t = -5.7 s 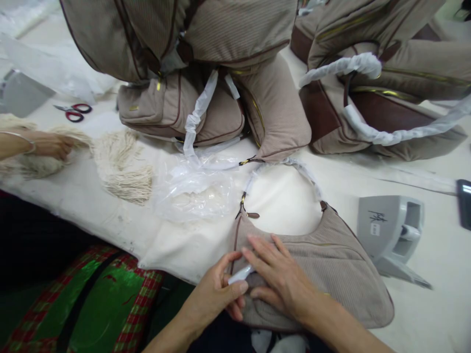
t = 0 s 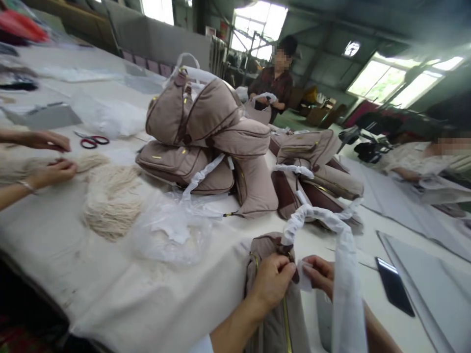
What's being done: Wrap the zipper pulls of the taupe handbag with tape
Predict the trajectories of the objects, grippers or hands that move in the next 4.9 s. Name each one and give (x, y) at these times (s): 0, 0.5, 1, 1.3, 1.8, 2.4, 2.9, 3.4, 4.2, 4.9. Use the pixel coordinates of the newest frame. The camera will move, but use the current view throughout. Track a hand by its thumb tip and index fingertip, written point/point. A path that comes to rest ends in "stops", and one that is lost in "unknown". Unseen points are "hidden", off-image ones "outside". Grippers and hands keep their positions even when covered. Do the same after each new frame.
taupe handbag with white-wrapped strap: (274, 304) (288, 315) (282, 315) (281, 312) (280, 306) (266, 298) (239, 317) (248, 311) (252, 303) (249, 303)
small white tape piece: (304, 276) (302, 279) (300, 283) (297, 274) (283, 258) (265, 235) (262, 266) (273, 269) (275, 270) (270, 273)
left hand: (294, 264)/(293, 277) (301, 256)/(298, 263) (295, 255)/(294, 264) (291, 253)/(292, 263) (285, 257)/(282, 257) (269, 231)/(265, 232) (265, 263)/(264, 264) (283, 276)/(276, 264) (275, 276)/(276, 274) (273, 275)/(276, 281)

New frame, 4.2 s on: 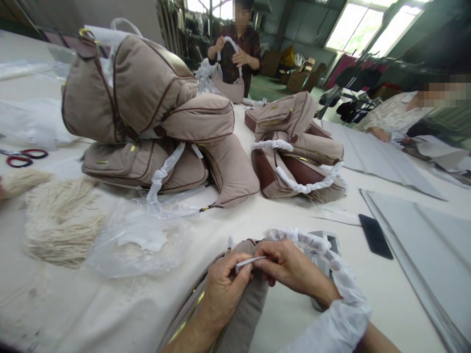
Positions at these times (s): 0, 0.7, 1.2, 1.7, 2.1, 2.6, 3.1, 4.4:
taupe handbag with white-wrapped strap: (224, 306) (221, 307) (219, 305) (218, 304) (222, 302) (221, 295) (205, 297) (199, 290)
small white tape piece: (250, 262) (245, 267) (245, 263) (241, 265) (246, 268) (241, 266) (232, 270) (238, 265)
left hand: (250, 269)/(253, 265) (249, 268)/(253, 272) (251, 267)/(249, 264) (246, 264)/(246, 269) (251, 269)/(248, 267) (234, 253)/(241, 257) (239, 266)/(240, 270) (239, 263)/(239, 276)
right hand: (258, 262)/(257, 272) (258, 266)/(249, 268) (259, 260)/(256, 267) (259, 274)/(246, 265) (267, 277)/(254, 267) (263, 270)/(251, 263) (249, 269)/(236, 263) (241, 263)/(244, 279)

